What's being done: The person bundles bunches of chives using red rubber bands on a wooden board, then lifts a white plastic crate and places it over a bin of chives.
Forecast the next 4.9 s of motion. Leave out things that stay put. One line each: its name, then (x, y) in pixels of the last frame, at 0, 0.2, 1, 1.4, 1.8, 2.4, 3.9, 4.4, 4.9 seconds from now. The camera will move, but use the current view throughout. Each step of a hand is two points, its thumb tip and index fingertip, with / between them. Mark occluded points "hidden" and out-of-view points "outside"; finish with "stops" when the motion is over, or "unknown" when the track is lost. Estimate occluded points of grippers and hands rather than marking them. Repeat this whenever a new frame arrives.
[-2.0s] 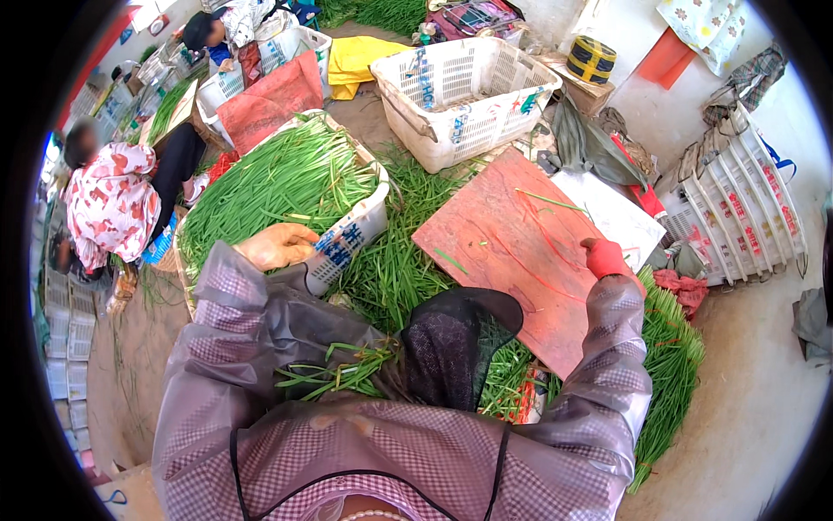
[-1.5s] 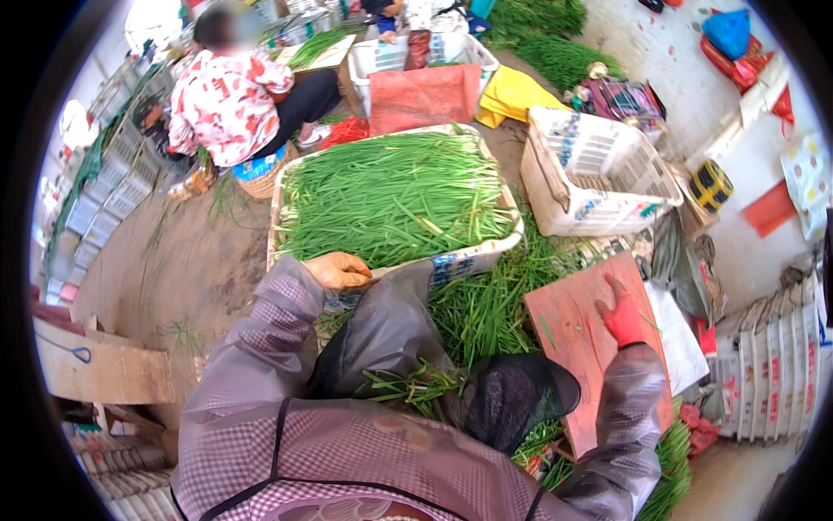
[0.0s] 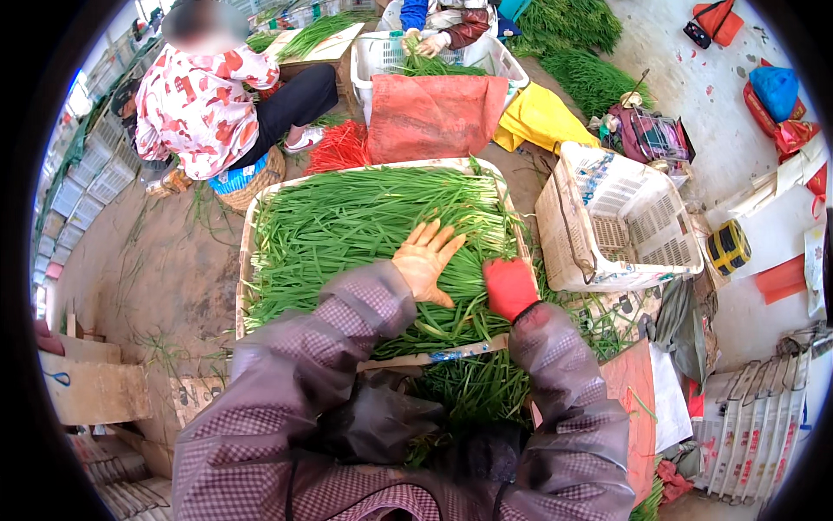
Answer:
bunch of green chives: (436, 190) (436, 190) (452, 199) (454, 194) (450, 185) (447, 188) (445, 252) (379, 254) (313, 298)
left hand: (450, 301)/(461, 236) (450, 306)/(455, 246) (457, 189)/(448, 172) (436, 204)/(431, 188) (445, 186)/(455, 173) (439, 185)/(451, 174) (445, 281)/(454, 242) (371, 232)/(399, 228) (330, 323)/(341, 298)
right hand: (496, 287)/(493, 274) (495, 290)/(493, 276) (486, 300)/(488, 276) (488, 295)/(490, 273) (491, 291)/(493, 260) (491, 245)/(492, 219) (481, 288)/(515, 257) (353, 287)/(410, 225) (284, 352)/(264, 291)

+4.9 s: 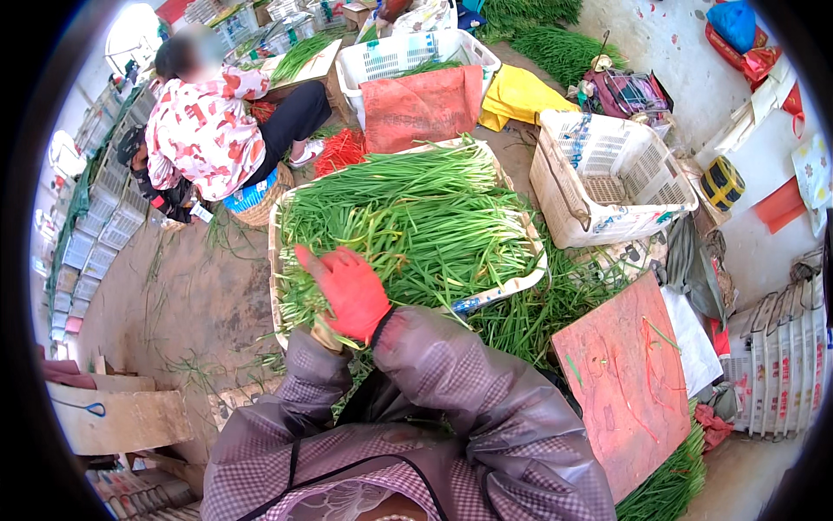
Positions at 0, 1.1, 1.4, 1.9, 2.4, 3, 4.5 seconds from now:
bunch of green chives: (341, 267) (318, 301) (348, 306) (455, 313) (508, 258) (636, 305) (671, 301)
left hand: (359, 285)/(366, 265) (350, 386)/(372, 357) (395, 410)/(412, 361) (444, 372)/(465, 379) (498, 381)/(520, 342) (539, 374)/(557, 327) (661, 366)/(683, 326)
right hand: (321, 311)/(302, 254) (350, 466)/(328, 451) (395, 376)/(400, 334) (491, 416)/(489, 401) (588, 408)/(581, 379) (596, 367)/(603, 318) (631, 384)/(649, 319)

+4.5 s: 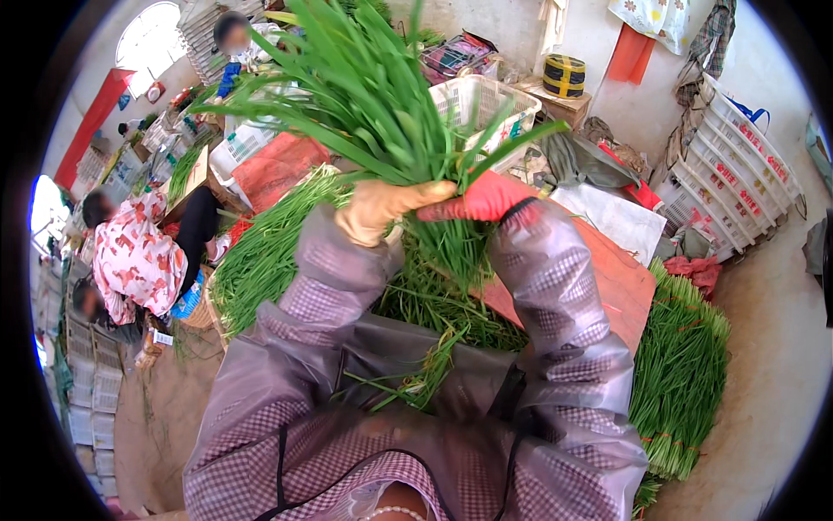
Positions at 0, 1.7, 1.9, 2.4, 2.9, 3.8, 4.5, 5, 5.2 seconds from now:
bunch of green chives: (406, 150) (293, 281) (278, 300) (291, 298) (278, 303) (273, 326) (269, 331) (265, 335) (278, 327)
left hand: (439, 192)/(445, 159) (246, 274)/(247, 276) (236, 290)/(237, 293) (248, 290)/(249, 290) (227, 293)/(226, 288) (215, 309)/(215, 305) (215, 314)/(215, 309) (210, 335)/(208, 321) (223, 319)/(222, 307)
right hand: (431, 222)/(420, 176) (475, 307)/(476, 305) (411, 307)/(416, 302) (386, 301)/(392, 296) (411, 296)/(407, 293) (425, 318)/(418, 308) (374, 346)/(385, 356) (454, 347)/(459, 316) (341, 311)/(325, 280)

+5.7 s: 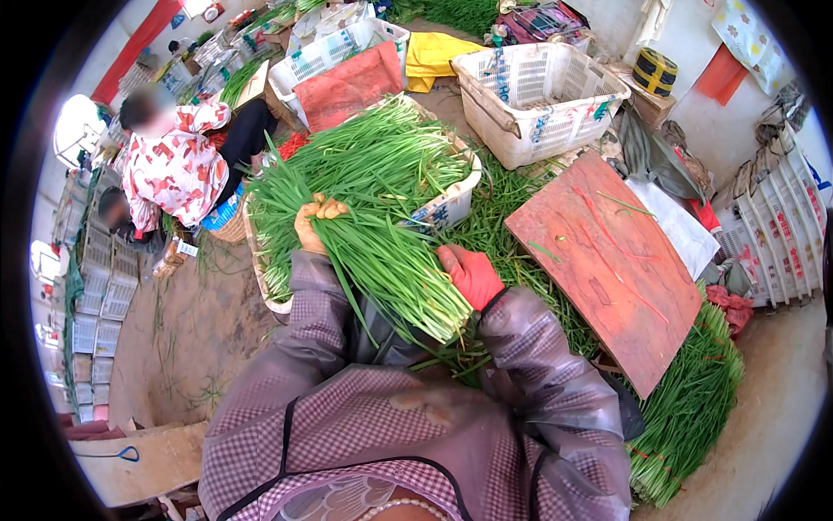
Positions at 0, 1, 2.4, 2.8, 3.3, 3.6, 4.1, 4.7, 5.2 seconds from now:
bunch of green chives: (361, 250) (370, 237) (355, 239) (358, 241) (357, 242) (359, 240) stops
left hand: (314, 206)/(316, 201) (321, 204)/(321, 208) (305, 210)/(304, 204) (299, 216)/(298, 209) (304, 214)/(305, 206) (305, 211)/(307, 203) (310, 214)/(310, 214) (311, 218)/(313, 221) (311, 220)/(312, 224)
right hand: (443, 253)/(439, 254) (463, 289)/(470, 275) (444, 273)/(440, 278) (526, 282)/(520, 289) (441, 246)/(440, 244) (549, 190)/(535, 204) (484, 235)/(482, 242) (458, 275)/(461, 241) (479, 288)/(470, 299)

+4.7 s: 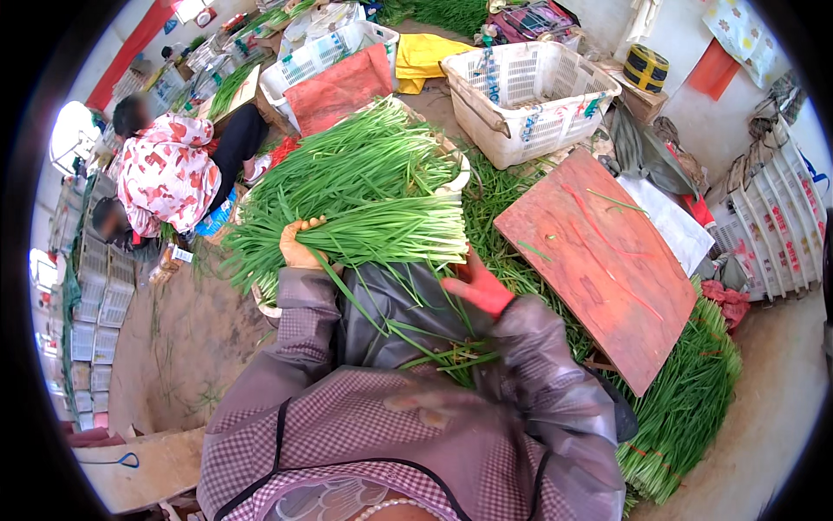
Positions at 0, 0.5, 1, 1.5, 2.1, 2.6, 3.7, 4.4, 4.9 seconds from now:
bunch of green chives: (354, 236) (353, 242) (355, 235) (354, 234) (328, 245) (323, 258) (341, 245) stops
left hand: (301, 223)/(302, 226) (300, 225)/(302, 230) (304, 228)/(307, 231) (300, 228)/(304, 233) (261, 231)/(263, 234) (253, 241)/(253, 236) (285, 227)/(286, 236) (285, 226)/(286, 230) (284, 226)/(285, 229)
right hand: (446, 277)/(448, 244) (467, 290)/(458, 301) (405, 280)/(409, 284) (444, 262)/(463, 228) (480, 283)/(477, 263) (479, 269)/(476, 254) (479, 269)/(474, 270) (454, 262)/(465, 242) (440, 264)/(453, 234)

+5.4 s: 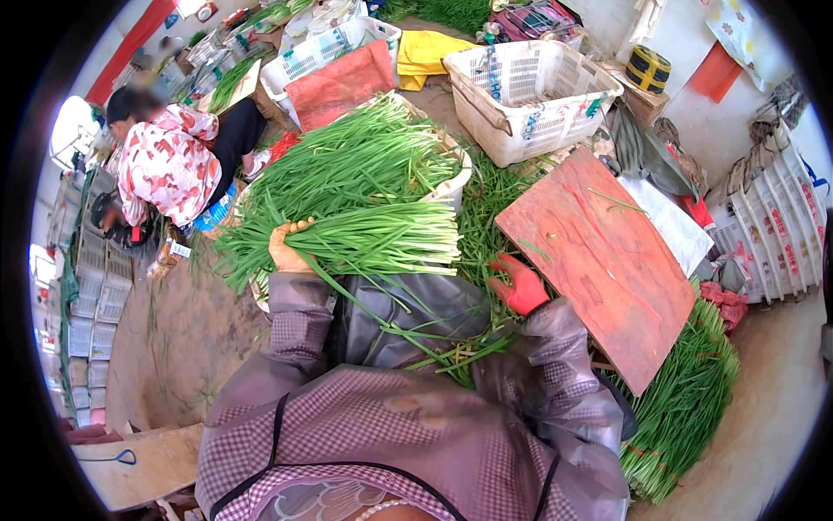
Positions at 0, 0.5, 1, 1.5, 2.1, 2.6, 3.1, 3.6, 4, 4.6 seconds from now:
bunch of green chives: (346, 241) (350, 241) (354, 238) (352, 237) (354, 238) (356, 240) (349, 242) (391, 324) (394, 325) (407, 314)
left hand: (290, 226)/(291, 230) (292, 232)/(297, 231) (301, 233)/(307, 231) (300, 231)/(310, 225) (304, 235)/(317, 231) (302, 236)/(311, 233) (314, 244)/(315, 242) (346, 378)/(378, 377) (334, 245)/(352, 218) (456, 250)/(446, 233)
right hand: (496, 275)/(496, 266) (451, 248)/(452, 244) (494, 241)/(483, 247) (452, 251)/(436, 259) (454, 233)/(446, 237) (459, 274)/(475, 252) (506, 232)/(469, 210) (496, 245)/(464, 229) (483, 248)/(458, 210) (467, 232)/(460, 204)

